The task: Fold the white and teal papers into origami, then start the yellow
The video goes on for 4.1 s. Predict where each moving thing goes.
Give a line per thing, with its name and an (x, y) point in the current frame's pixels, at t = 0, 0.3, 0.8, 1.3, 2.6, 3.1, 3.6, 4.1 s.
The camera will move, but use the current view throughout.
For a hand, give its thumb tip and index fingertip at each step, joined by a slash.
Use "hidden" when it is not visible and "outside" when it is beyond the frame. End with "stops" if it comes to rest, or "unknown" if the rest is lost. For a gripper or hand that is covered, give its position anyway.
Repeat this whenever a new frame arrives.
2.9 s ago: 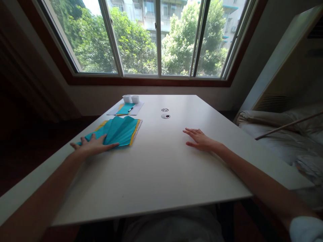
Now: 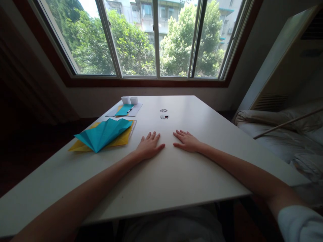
creased teal paper sheet: (102, 134) (102, 134) (102, 134) (102, 134) (102, 134) (102, 134) (100, 132) (122, 121)

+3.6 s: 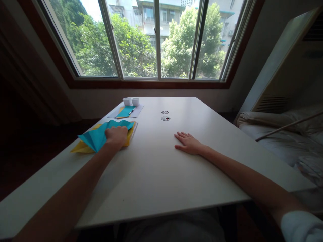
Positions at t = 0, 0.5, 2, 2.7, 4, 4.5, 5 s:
creased teal paper sheet: (102, 134) (124, 123) (171, 148) (171, 149) (173, 162) stops
left hand: (124, 132)/(123, 134) (130, 127)/(130, 130) (170, 156)/(168, 140) (155, 161)/(157, 139) (170, 152)/(168, 145) (169, 156)/(167, 142) (166, 159)/(169, 143)

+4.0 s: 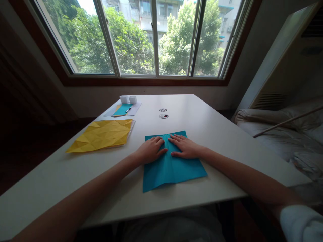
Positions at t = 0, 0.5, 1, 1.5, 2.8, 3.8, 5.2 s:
creased teal paper sheet: (171, 160) (170, 159) (169, 159) (166, 153) (169, 146) (172, 142) (171, 139)
left hand: (167, 150)/(165, 143) (167, 154)/(165, 140) (163, 157)/(166, 140) (160, 146)/(160, 137) (157, 142)/(155, 144) (152, 141)/(151, 137) (150, 143)/(152, 140)
right hand: (172, 156)/(168, 139) (174, 154)/(171, 136) (183, 152)/(179, 134) (178, 145)/(174, 131) (177, 143)/(175, 139) (185, 139)/(188, 130) (188, 136)/(188, 134)

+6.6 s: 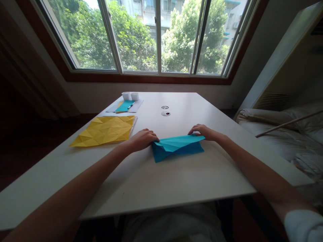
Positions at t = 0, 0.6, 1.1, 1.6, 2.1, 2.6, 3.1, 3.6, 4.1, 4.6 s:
left hand: (153, 141)/(160, 143) (153, 143)/(159, 145) (157, 147)/(165, 146) (165, 148)/(167, 147) (171, 149)/(171, 142) (171, 150)/(172, 138) (171, 150)/(171, 139) (171, 150)/(171, 139) (171, 151)/(171, 139) (156, 158)/(157, 137)
right hand: (195, 136)/(189, 136) (191, 137)/(189, 137) (189, 138)/(182, 139) (180, 145)/(173, 143) (176, 148)/(172, 140) (176, 151)/(172, 138) (176, 150)/(174, 136) (180, 153)/(180, 134) (190, 157)/(190, 134) (191, 157)/(190, 134)

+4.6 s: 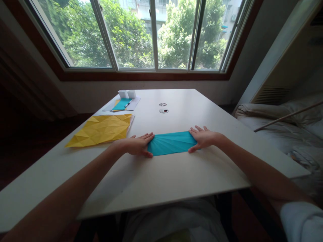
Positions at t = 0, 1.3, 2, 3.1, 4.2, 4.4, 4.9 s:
creased teal paper sheet: (173, 143) (169, 140) (168, 131) (170, 129) (171, 130) (171, 132) (172, 140)
left hand: (154, 156)/(155, 134) (149, 153)/(156, 131) (151, 132)/(153, 132) (151, 124)/(151, 119) (150, 124)/(150, 119) (151, 124)/(151, 121) (152, 132)/(152, 130)
right hand: (189, 153)/(188, 131) (193, 149)/(182, 134) (189, 129)/(184, 130) (190, 121)/(187, 117) (192, 119)/(189, 116) (191, 121)/(188, 118) (189, 129)/(186, 127)

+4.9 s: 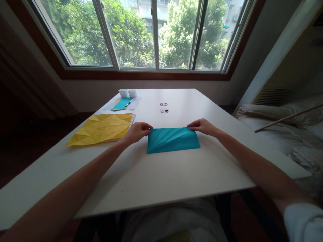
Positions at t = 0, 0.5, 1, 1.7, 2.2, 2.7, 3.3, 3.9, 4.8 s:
left hand: (153, 131)/(153, 129) (151, 135)/(155, 133) (157, 136)/(156, 137) (167, 138)/(157, 137) (170, 147)/(157, 140) (171, 149)/(158, 140) (155, 155)/(157, 134) (150, 149)/(152, 126) (153, 130)/(152, 127)
right hand: (190, 129)/(187, 127) (189, 132)/(185, 132) (188, 133)/(181, 136) (178, 139)/(182, 136) (176, 149)/(183, 137) (176, 152)/(182, 137) (195, 150)/(183, 133) (195, 142)/(186, 126) (191, 138)/(182, 146)

